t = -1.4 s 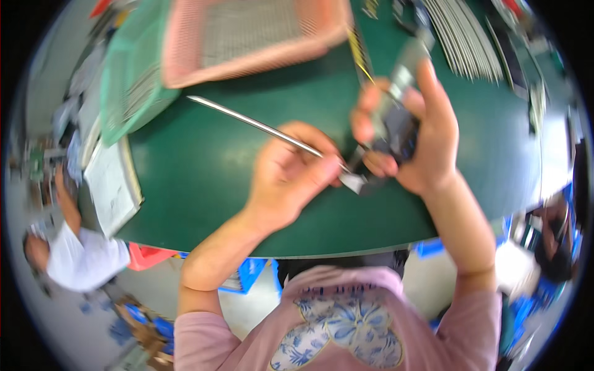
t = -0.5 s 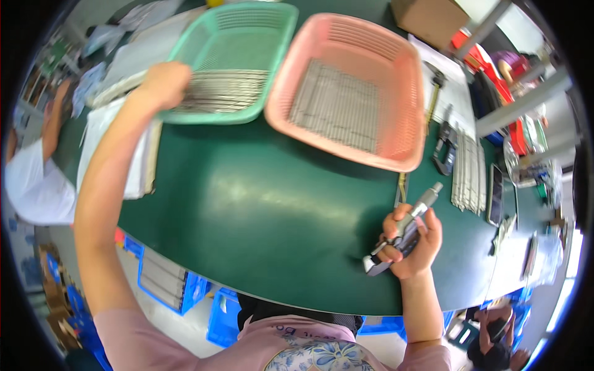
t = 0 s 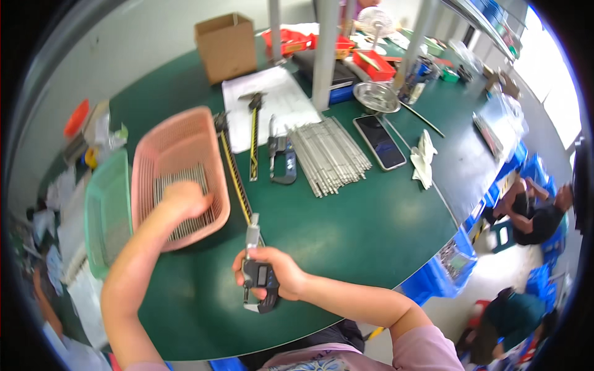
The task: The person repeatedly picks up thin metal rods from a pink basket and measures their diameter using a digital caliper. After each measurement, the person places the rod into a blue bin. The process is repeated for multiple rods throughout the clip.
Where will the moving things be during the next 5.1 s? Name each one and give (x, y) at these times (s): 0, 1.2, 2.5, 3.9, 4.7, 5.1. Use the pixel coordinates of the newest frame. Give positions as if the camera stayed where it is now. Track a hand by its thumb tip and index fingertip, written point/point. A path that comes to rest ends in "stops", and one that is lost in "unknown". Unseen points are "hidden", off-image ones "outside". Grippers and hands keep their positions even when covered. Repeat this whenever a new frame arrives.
digital micrometer: (258, 274) (249, 267) (274, 254) (267, 259) stops
thin metal rod: hidden (184, 269) (204, 271) (207, 278) stops
left hand: (214, 194)/(193, 202) (221, 280)/(217, 268) (232, 282)/(231, 272) (245, 292)/(234, 274) (244, 291)/(233, 276) (243, 287)/(235, 280)
right hand: (252, 249)/(239, 268) (234, 276)/(234, 268) (292, 213)/(255, 247) (272, 214)/(248, 251) (277, 213)/(247, 252) (272, 215)/(245, 254)

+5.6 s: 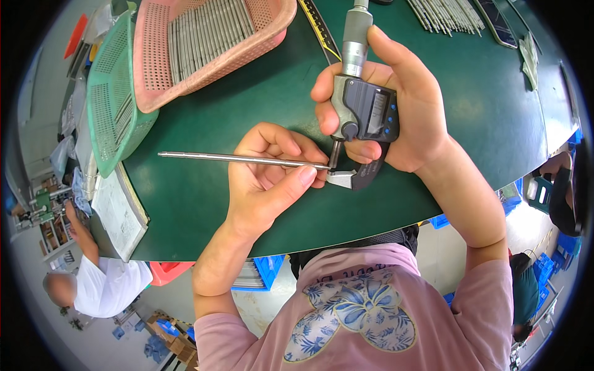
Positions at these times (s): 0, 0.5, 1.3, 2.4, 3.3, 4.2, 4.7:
digital micrometer: (364, 108) (362, 110) (373, 100) (370, 99) (366, 105) (349, 187) (330, 165)
thin metal rod: (244, 159) (243, 159) (225, 136) (239, 142) (244, 142) outside hidden
left hand: (312, 171)/(294, 150) (292, 160)/(295, 147) (184, 222)/(193, 121) (283, 142)/(288, 140) (296, 152)/(289, 140) (411, 7)/(395, 12) outside
right hand: (378, 30)/(322, 92) (375, 30)/(321, 101) (378, 50)/(320, 74) (392, 28)/(333, 75) (386, 23)/(331, 95) (343, 104)/(305, 214) (326, 90)/(286, 174)

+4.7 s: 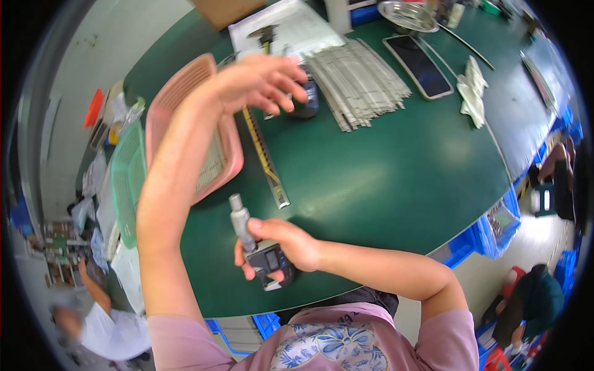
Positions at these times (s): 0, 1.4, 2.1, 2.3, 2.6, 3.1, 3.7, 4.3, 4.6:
digital micrometer: (264, 257) (265, 254) (262, 248) (262, 255) (259, 254) (280, 219) (285, 214) (280, 216) (284, 213)
thin metal rod: hidden hidden (167, 187) (182, 223) (188, 237) (206, 239) (218, 243) (222, 241) (223, 241)
left hand: (300, 61)/(300, 81) (222, 151)/(213, 159) (159, 173)/(172, 181) (178, 224)/(195, 224) (193, 240)/(206, 234) (233, 237)/(230, 230) (248, 248)/(245, 239) (255, 249)/(245, 238) (255, 249)/(246, 238)
right hand: (252, 217)/(243, 262) (251, 230)/(244, 255) (249, 257)/(234, 246) (259, 267)/(233, 252) (264, 262)/(242, 248) (293, 166)/(257, 208) (294, 157)/(260, 207) (286, 161)/(261, 211) (288, 159)/(261, 205)

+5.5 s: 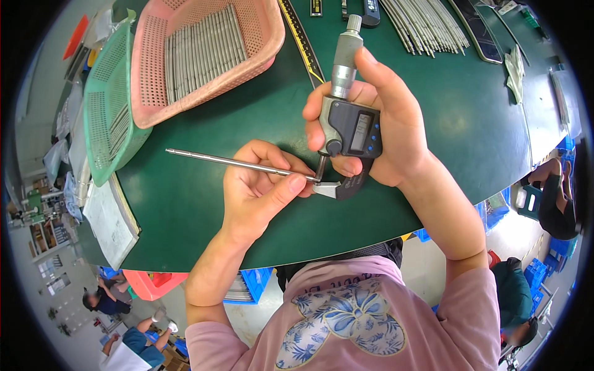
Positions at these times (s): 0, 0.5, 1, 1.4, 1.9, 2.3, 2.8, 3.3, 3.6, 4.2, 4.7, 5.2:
digital micrometer: (349, 126) (349, 126) (350, 127) (349, 125) (348, 128) (346, 130) (356, 193) (359, 179) (336, 175) (316, 299) (232, 303) (290, 218)
thin metal rod: (241, 163) (238, 166) (241, 163) (236, 172) (237, 173) (237, 173) (291, 39) (396, 9) hidden hidden hidden hidden
left hand: (299, 177)/(281, 164) (295, 177)/(279, 165) (293, 172)/(280, 163) (293, 177)/(278, 166) (296, 184)/(282, 168) (295, 181)/(282, 169) (354, 124)/(339, 119) (423, 23)/(397, 32) outside (150, 125)/(157, 125) (132, 135)/(133, 127) (237, 14)/(225, 14)
right hand: (367, 49)/(315, 117) (371, 52)/(313, 111) (369, 49)/(315, 119) (362, 61)/(312, 115) (360, 53)/(313, 120) (359, 54)/(312, 121) (376, 89)/(306, 222) (369, 78)/(301, 198) (340, 84)/(284, 189) (226, 357)/(258, 322) (242, 310)/(272, 285) (263, 163)/(263, 229)

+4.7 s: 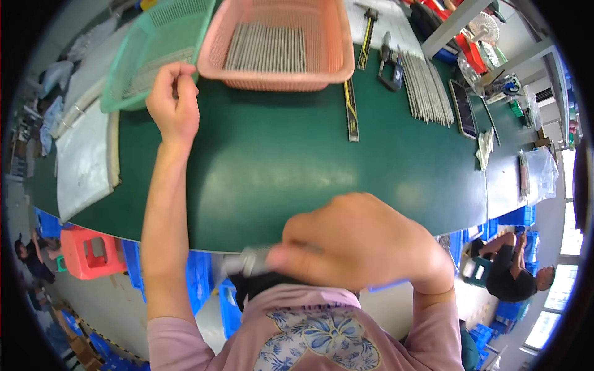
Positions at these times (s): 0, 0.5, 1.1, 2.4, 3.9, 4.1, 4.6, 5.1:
digital micrometer: (255, 261) (316, 199) (300, 201) (352, 147) (369, 137) stops
thin metal rod: hidden hidden (281, 44) (243, 119) (275, 140) (275, 141) (275, 140) (277, 137)
left hand: (188, 74)/(193, 68) (307, 38)/(295, 32) (294, 19)/(284, 19) (272, 114)/(283, 113) (312, 159)/(314, 154) (311, 160)/(313, 155) (310, 160)/(313, 154) (319, 158)/(312, 155)
right hand: (280, 260)/(297, 250) (312, 147)/(288, 204) (298, 151)/(278, 202) (367, 113)/(322, 132) (393, 99)/(351, 122) (395, 99)/(351, 123) (394, 97)/(349, 121) (391, 96)/(345, 123)

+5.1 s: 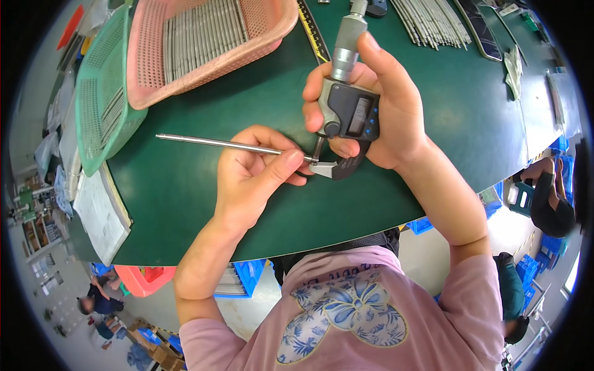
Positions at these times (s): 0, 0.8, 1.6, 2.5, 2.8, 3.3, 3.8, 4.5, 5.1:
thin metal rod: (236, 146) (236, 144) (234, 149) (238, 150) (236, 159) (237, 149) (235, 150) (234, 149) (232, 157)
left hand: (295, 152)/(289, 146) (294, 156)/(288, 147) (291, 164)/(286, 149) (296, 162)/(288, 151) (297, 173)/(287, 152) (303, 170)/(294, 151) (300, 168)/(290, 155) (297, 162)/(289, 153) (299, 173)/(285, 157)

